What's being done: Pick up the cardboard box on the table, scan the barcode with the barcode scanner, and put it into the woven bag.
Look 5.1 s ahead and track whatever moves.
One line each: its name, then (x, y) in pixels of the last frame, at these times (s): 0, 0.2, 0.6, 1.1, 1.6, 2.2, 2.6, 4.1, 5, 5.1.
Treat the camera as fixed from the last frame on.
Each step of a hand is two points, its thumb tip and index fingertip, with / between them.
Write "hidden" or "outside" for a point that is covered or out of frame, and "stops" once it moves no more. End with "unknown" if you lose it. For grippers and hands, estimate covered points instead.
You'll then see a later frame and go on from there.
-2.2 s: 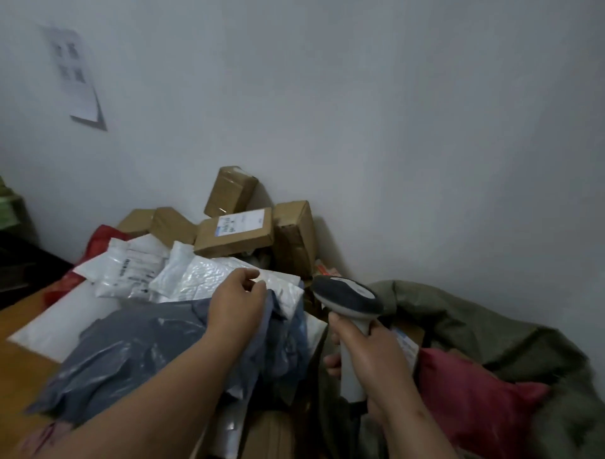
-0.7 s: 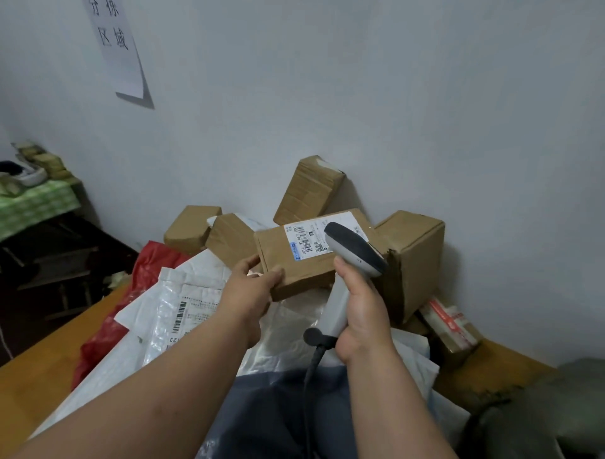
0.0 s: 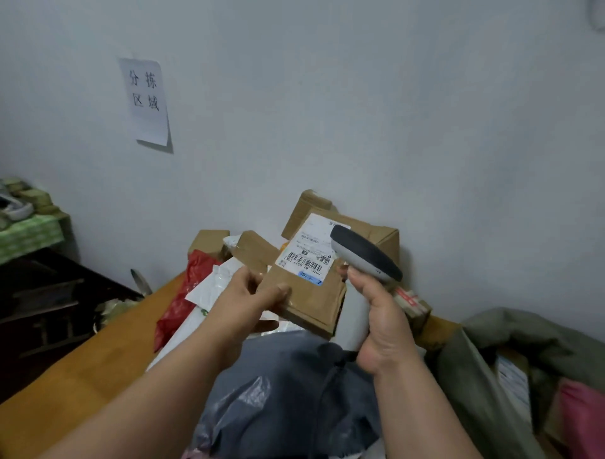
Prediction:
gray handheld barcode scanner: (360, 274) (365, 309) (382, 361) (442, 399) (474, 422) (461, 410) (456, 400) (524, 416) outside outside
flat cardboard box with white and blue label: (312, 270) (309, 290) (302, 281) (328, 295) (329, 303) (326, 305) (330, 305) (380, 320) (537, 383) (537, 383)
left hand: (289, 289)/(273, 285) (279, 336)/(276, 306) (284, 350)/(273, 316) (320, 375)/(304, 337) (322, 386)/(304, 346) (318, 387)/(301, 350) (322, 387)/(305, 348) (385, 384)/(366, 347) (537, 380)/(523, 355) (528, 363)/(514, 343)
right hand: (341, 273)/(328, 267) (340, 314)/(341, 302) (353, 367)/(353, 361) (408, 403)/(407, 405) (429, 419)/(439, 441) (420, 411)/(430, 427) (421, 404)/(422, 408) (499, 412)/(488, 413) outside outside

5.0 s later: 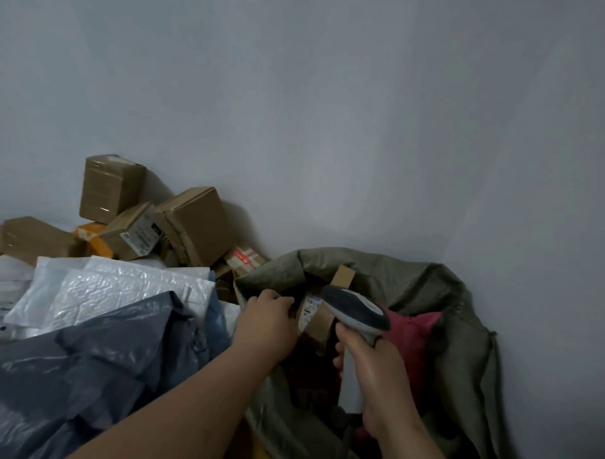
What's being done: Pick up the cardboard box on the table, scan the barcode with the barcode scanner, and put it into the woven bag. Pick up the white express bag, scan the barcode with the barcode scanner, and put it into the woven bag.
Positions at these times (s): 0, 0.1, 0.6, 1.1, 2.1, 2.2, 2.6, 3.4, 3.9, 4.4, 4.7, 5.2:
gray handheld barcode scanner: (355, 329) (345, 322) (168, 319) (57, 342) (131, 290) (130, 286) (87, 289) (12, 396) (17, 370) (27, 373) (32, 378) (75, 386)
large white padded mailer marked 2004: (123, 292) (123, 292) (123, 292) (123, 292) (146, 284) (140, 269) (110, 258) (77, 351) (47, 315) (39, 315) (33, 312) (63, 268)
left hand: (293, 311)/(292, 290) (282, 298)/(280, 281) (67, 325)/(65, 308) outside (46, 275)/(44, 274) (24, 255)/(22, 246) outside outside outside outside outside outside
right hand: (335, 324)/(332, 337) (325, 318)/(323, 333) (140, 321)/(147, 331) (25, 343)/(36, 355) (111, 289)/(118, 292) (110, 283)/(118, 287) (67, 281)/(78, 284) outside outside outside outside (32, 388)/(44, 402)

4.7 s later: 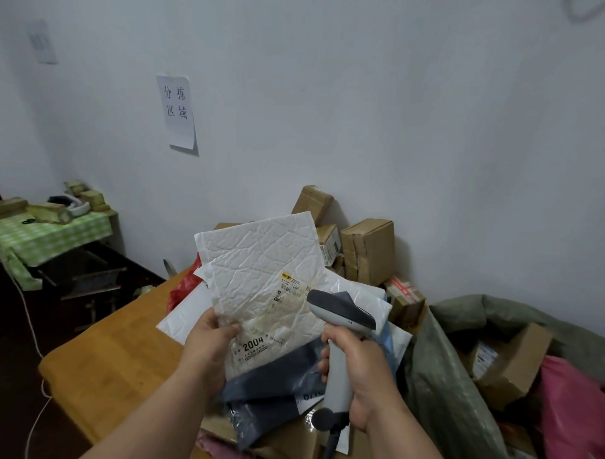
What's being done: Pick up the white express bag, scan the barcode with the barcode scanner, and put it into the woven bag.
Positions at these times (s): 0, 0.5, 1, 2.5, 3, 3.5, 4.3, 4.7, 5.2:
gray handheld barcode scanner: (340, 331) (374, 346) (548, 401) outside (394, 333) (325, 305) (272, 285) (260, 276) (280, 286)
large white padded mailer marked 2004: (267, 289) (296, 264) (448, 261) (492, 378) (545, 389) stops
small white express bag with barcode label: (237, 275) (237, 275) (237, 275) (237, 275) (237, 275) (237, 275) (240, 268) (232, 241) (239, 245)
left hand: (238, 328)/(239, 307) (268, 303)/(272, 290) (418, 292)/(428, 286) (494, 361)/(497, 338) (312, 318)/(316, 307) (252, 308)/(251, 301) (220, 281)/(224, 276) (213, 260)/(216, 254) (218, 270)/(221, 262)
right hand: (320, 328)/(318, 342) (352, 337)/(350, 350) (518, 382)/(510, 390) outside (377, 327)/(374, 342) (310, 298)/(307, 316) (259, 283)/(258, 293) (247, 277)/(243, 286) (263, 288)/(261, 297)

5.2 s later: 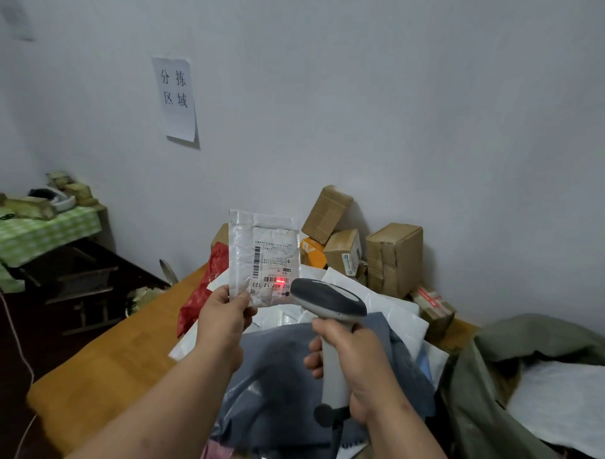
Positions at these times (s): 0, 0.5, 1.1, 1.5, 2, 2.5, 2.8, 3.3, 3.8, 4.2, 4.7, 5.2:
gray handheld barcode scanner: (331, 319) (360, 345) (466, 389) outside outside (449, 346) (381, 318) (348, 315) (364, 307) (409, 336) (411, 370) (378, 383)
small white express bag with barcode label: (265, 259) (278, 266) (357, 287) (498, 370) (555, 390) stops
white express bag marked 43-6-2609: (300, 285) (300, 285) (300, 285) (300, 285) (300, 285) (300, 285) (300, 285) (303, 288) (311, 247) (330, 298) (338, 352) (313, 365)
left hand: (246, 292)/(248, 283) (256, 306)/(260, 298) (333, 326)/(338, 316) (471, 386)/(471, 348) (519, 355)/(501, 334) (346, 317)/(336, 307) (294, 307)/(284, 297) (289, 298)/(289, 297) (290, 249)/(293, 245) (309, 313)/(298, 273) (316, 392)/(290, 317) (293, 365)/(290, 336)
right hand: (310, 322)/(308, 332) (338, 348)/(335, 357) (441, 380)/(439, 381) (596, 442)/(588, 439) outside (433, 344)/(430, 346) (364, 315)/(365, 322) (331, 312)/(333, 316) (349, 301)/(348, 310) (387, 325)/(384, 326) (385, 365)/(383, 350) (348, 389)/(356, 373)

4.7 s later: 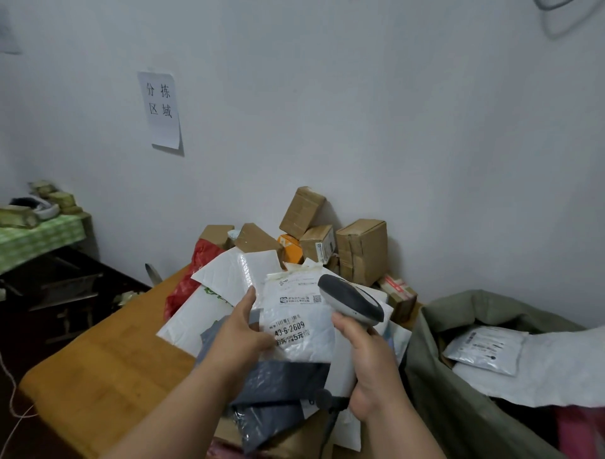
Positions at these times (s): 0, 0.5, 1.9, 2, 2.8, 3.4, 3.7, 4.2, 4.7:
gray handheld barcode scanner: (349, 318) (322, 328) (346, 335) (350, 336) (435, 367) (534, 352) (498, 330) (396, 300) (314, 292)
white express bag marked 43-6-2609: (298, 315) (280, 327) (284, 313) (286, 314) (376, 336) (488, 355) stops
left hand: (278, 343)/(259, 289) (259, 324)/(259, 304) (262, 316)/(264, 295) (266, 318)/(266, 298) (362, 325)/(360, 304) (453, 324)/(444, 303) (408, 306)/(400, 290) (330, 294)/(326, 278) (253, 287)/(240, 281)
right hand: (328, 313)/(329, 306) (299, 333)/(306, 322) (330, 344)/(331, 347) (334, 345)/(335, 344) (412, 369)/(414, 367) (514, 346)/(519, 356) (482, 326)/(481, 338) (380, 296)/(381, 303) (299, 289)/(298, 298)

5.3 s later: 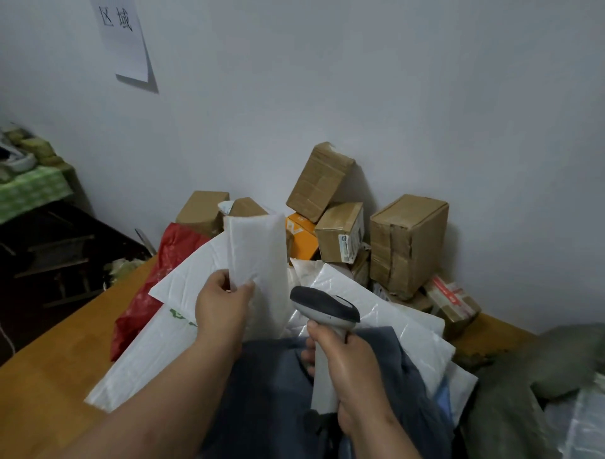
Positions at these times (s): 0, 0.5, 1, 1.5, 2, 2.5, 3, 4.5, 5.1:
gray handheld barcode scanner: (325, 326) (344, 321) (390, 440) outside outside outside outside (587, 429) (361, 370)
narrow glossy white express bag: (258, 273) (305, 306) (296, 351) (259, 372) (303, 372) (345, 401) (451, 412) outside outside
left hand: (249, 278)/(243, 275) (292, 261)/(306, 269) (267, 450)/(278, 390) (220, 445)/(206, 406) (287, 443)/(256, 433) outside outside (405, 365)/(379, 326) (268, 334)/(261, 309)
right hand: (306, 326)/(302, 338) (315, 312)/(324, 294) outside/(338, 383) outside outside outside outside (551, 419)/(548, 420) (336, 359)/(336, 368)

